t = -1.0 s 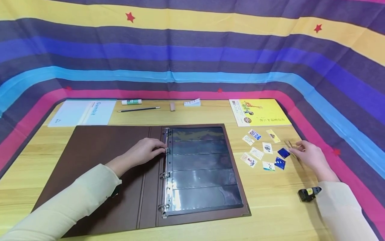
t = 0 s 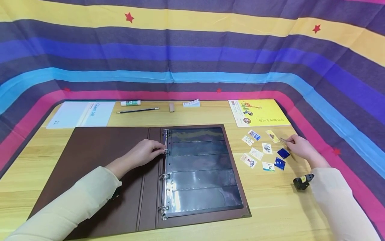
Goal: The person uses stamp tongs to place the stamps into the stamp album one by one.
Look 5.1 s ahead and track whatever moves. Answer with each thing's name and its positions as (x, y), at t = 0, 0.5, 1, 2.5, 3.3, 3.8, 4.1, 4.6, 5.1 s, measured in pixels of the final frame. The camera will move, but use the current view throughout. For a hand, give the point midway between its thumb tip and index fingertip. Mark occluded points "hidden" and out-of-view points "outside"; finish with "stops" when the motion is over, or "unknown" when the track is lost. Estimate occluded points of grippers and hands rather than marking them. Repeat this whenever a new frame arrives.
metal stamp tongs: (285, 141) (283, 142) (280, 141) (283, 135) (227, 121) (208, 121) (204, 122) (194, 124) (195, 128)
yellow stamp: (273, 136) (273, 136) (270, 138) (270, 132) (214, 121) (197, 124) (192, 124) (185, 128) (185, 133)
left hand: (163, 151) (163, 152) (163, 151) (165, 152) (174, 133) (175, 134) (175, 133) (174, 133) (172, 130)
right hand: (289, 143) (287, 145) (287, 144) (289, 137) (231, 121) (212, 121) (206, 121) (197, 123) (196, 127)

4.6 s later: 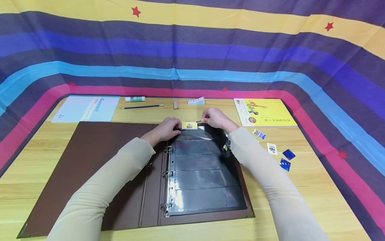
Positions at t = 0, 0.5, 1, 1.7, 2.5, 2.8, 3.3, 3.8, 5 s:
metal stamp tongs: (199, 122) (200, 126) (194, 127) (189, 126) (186, 128) (184, 128) (185, 123) (238, 117) (267, 135)
yellow stamp: (189, 126) (189, 131) (189, 132) (188, 132) (186, 135) stops
right hand: (202, 121) (201, 126) (195, 125) (189, 124) (185, 127) (184, 126) (188, 120) (241, 117) (268, 136)

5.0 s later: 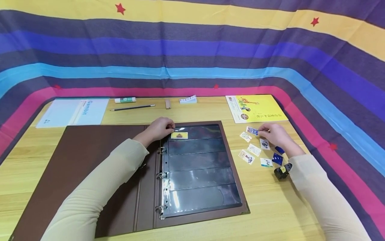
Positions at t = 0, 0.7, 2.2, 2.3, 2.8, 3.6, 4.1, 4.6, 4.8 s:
metal stamp tongs: (259, 131) (264, 132) (263, 134) (263, 134) (262, 131) (260, 131) (258, 131) (259, 117) (240, 112)
blue and white picture stamp: (252, 131) (256, 132) (252, 131) (252, 131) (252, 132) (251, 130) (250, 132) (248, 120) (229, 115)
right hand: (260, 132) (263, 134) (266, 137) (266, 138) (266, 134) (265, 135) (264, 135) (263, 120) (244, 114)

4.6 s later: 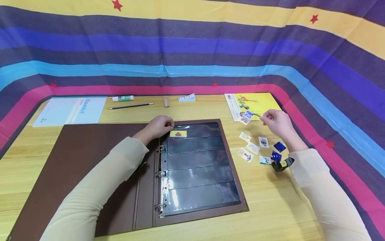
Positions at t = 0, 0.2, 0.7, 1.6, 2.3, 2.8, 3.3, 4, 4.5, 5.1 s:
metal stamp tongs: (257, 115) (239, 111) (204, 110) (202, 123) (232, 119) (254, 140) (251, 141) (247, 142) (243, 134) (243, 129)
blue and white picture stamp: (247, 118) (228, 113) (196, 115) (196, 131) stops
small cream patterned stamp: (245, 137) (245, 137) (245, 137) (245, 137) (245, 137) (245, 137) (243, 137) (238, 139) (238, 139) (236, 133)
right hand: (262, 118) (243, 113) (208, 111) (205, 123) (236, 121) (256, 141) (254, 142) (252, 143) (247, 136) (248, 130)

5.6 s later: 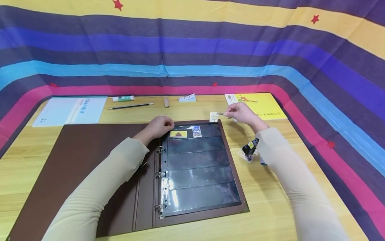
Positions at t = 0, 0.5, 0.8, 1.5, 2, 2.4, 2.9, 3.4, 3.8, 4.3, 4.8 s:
metal stamp tongs: (221, 114) (214, 120) (216, 123) (214, 122) (215, 121) (216, 124) (239, 124) (263, 148) (261, 148) (255, 147) (255, 143)
small cream patterned stamp: (214, 117) (208, 125) (211, 128) (212, 129) stops
right hand: (226, 115) (217, 120) (220, 122) (217, 120) (217, 119) (219, 121) (241, 126) (265, 150) (265, 151) (260, 150) (256, 143)

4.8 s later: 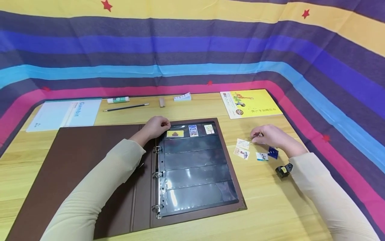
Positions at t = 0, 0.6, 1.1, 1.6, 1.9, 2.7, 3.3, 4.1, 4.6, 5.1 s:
metal stamp tongs: (251, 139) (253, 141) (248, 136) (248, 137) (248, 136) (248, 137) (227, 124) (195, 129) (189, 130) (186, 134)
pale white stamp: (242, 144) (245, 138) (240, 140) (240, 141) (240, 141) (241, 142) (217, 127) (185, 133) (180, 135) (178, 142)
left hand: (167, 127) (168, 128) (168, 128) (167, 128) (168, 128) (167, 127) (166, 135) (167, 144) stops
right hand: (252, 140) (258, 146) (252, 139) (251, 138) (253, 137) (253, 138) (232, 127) (199, 130) (193, 132) (190, 135)

